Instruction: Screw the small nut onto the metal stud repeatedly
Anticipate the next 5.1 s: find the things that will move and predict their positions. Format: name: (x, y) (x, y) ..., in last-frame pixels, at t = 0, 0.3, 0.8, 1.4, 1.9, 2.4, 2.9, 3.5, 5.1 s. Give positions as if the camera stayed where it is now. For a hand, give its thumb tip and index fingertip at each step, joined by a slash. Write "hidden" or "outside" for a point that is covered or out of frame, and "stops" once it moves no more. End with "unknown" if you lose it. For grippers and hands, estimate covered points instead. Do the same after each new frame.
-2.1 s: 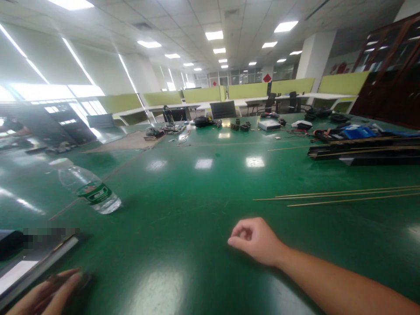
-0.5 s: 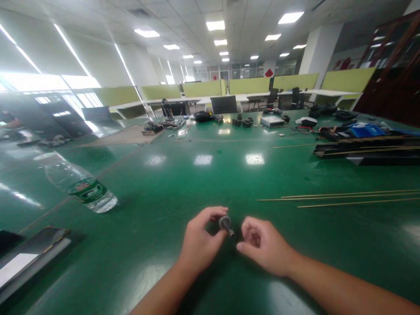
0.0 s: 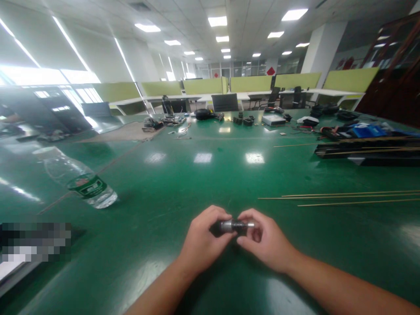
metal stud with cylindrical body: (230, 227) (231, 229) (232, 230) (232, 230) (230, 229) (229, 228) (227, 227) (223, 222) (72, 281)
left hand: (232, 231)/(231, 223) (233, 235)/(235, 227) (236, 235)/(236, 227) (236, 236)/(236, 226) (234, 235)/(235, 224) (233, 234)/(233, 223) (231, 232)/(232, 221) (226, 228)/(227, 217) (166, 264)/(165, 242)
right hand: (239, 242)/(239, 225) (240, 239)/(238, 226) (242, 233)/(240, 229) (240, 233)/(238, 228) (240, 233)/(239, 229) (240, 232)/(240, 228) (241, 230)/(241, 227) (243, 226)/(243, 223) (241, 221)/(243, 224)

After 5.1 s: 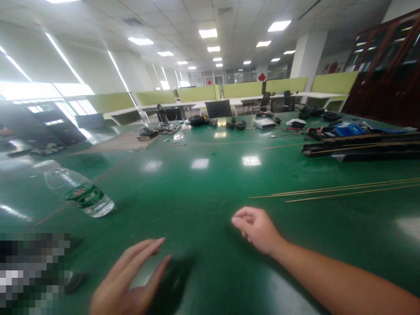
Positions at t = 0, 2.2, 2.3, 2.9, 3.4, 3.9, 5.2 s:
metal stud with cylindrical body: (74, 281) hidden (133, 240) (219, 229) (219, 227) (220, 229) (216, 227)
right hand: (231, 219)/(234, 223) (230, 244)/(225, 242) (230, 243)/(225, 240) (233, 238)/(229, 223) (233, 239)/(228, 225) (230, 237)/(227, 231) (229, 231)/(230, 228)

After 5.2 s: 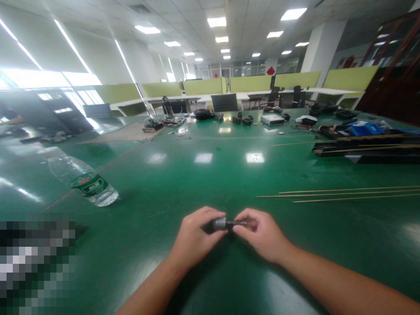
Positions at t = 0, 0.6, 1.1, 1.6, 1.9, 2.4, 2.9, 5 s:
metal stud with cylindrical body: (222, 224) (219, 222) (216, 219) (208, 210) (181, 197) hidden hidden hidden
left hand: (225, 229)/(227, 219) (222, 227)/(224, 216) (219, 225)/(221, 213) (213, 216)/(210, 205) (188, 202)/(184, 192) unknown
right hand: (235, 228)/(235, 225) (237, 225)/(238, 223) (238, 223)/(239, 221) (237, 222)/(239, 222) (245, 209)/(246, 227) (243, 211)/(244, 229) (237, 218)/(241, 231) (232, 239)/(231, 237)

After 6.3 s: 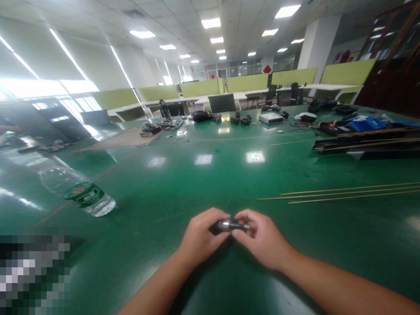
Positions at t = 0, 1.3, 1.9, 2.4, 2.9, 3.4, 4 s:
right hand: (236, 232)/(234, 224) (237, 231)/(236, 229) (237, 233)/(237, 231) (237, 234)/(239, 233) (238, 235)/(240, 233) (238, 236)/(241, 233) (238, 233)/(243, 231)

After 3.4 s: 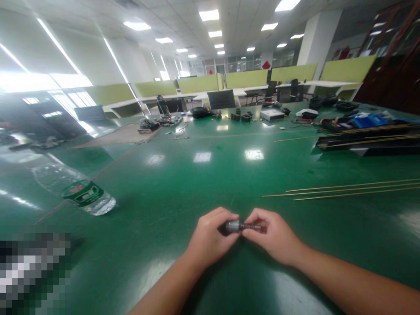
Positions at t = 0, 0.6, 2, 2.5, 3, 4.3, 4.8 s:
metal stud with cylindrical body: (234, 227) (231, 225) (178, 210) (139, 241) (68, 299) (68, 299) (117, 265)
left hand: (238, 230)/(240, 221) (235, 229)/(237, 220) (187, 214)/(182, 204) unknown
right hand: (245, 233)/(248, 230) (245, 230)/(249, 228) (248, 226)/(253, 226) (246, 231)/(250, 229) (243, 236)/(247, 232) (242, 244)/(243, 245) (241, 244)/(243, 245)

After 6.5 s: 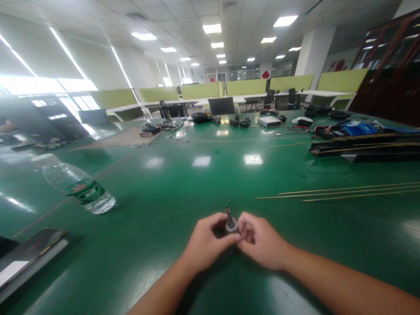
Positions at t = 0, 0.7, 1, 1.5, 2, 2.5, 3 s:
left hand: (239, 236)/(236, 229) (228, 232)/(227, 222) (230, 234)/(233, 223) (233, 238)/(235, 226) (234, 240)/(235, 227) (232, 239)/(234, 224) (229, 237)/(230, 221)
right hand: (239, 243)/(241, 238) (240, 243)/(234, 226) (238, 241)/(234, 225) (239, 237)/(234, 228) (237, 235)/(235, 232) (236, 235)/(237, 233) (237, 233)/(238, 232)

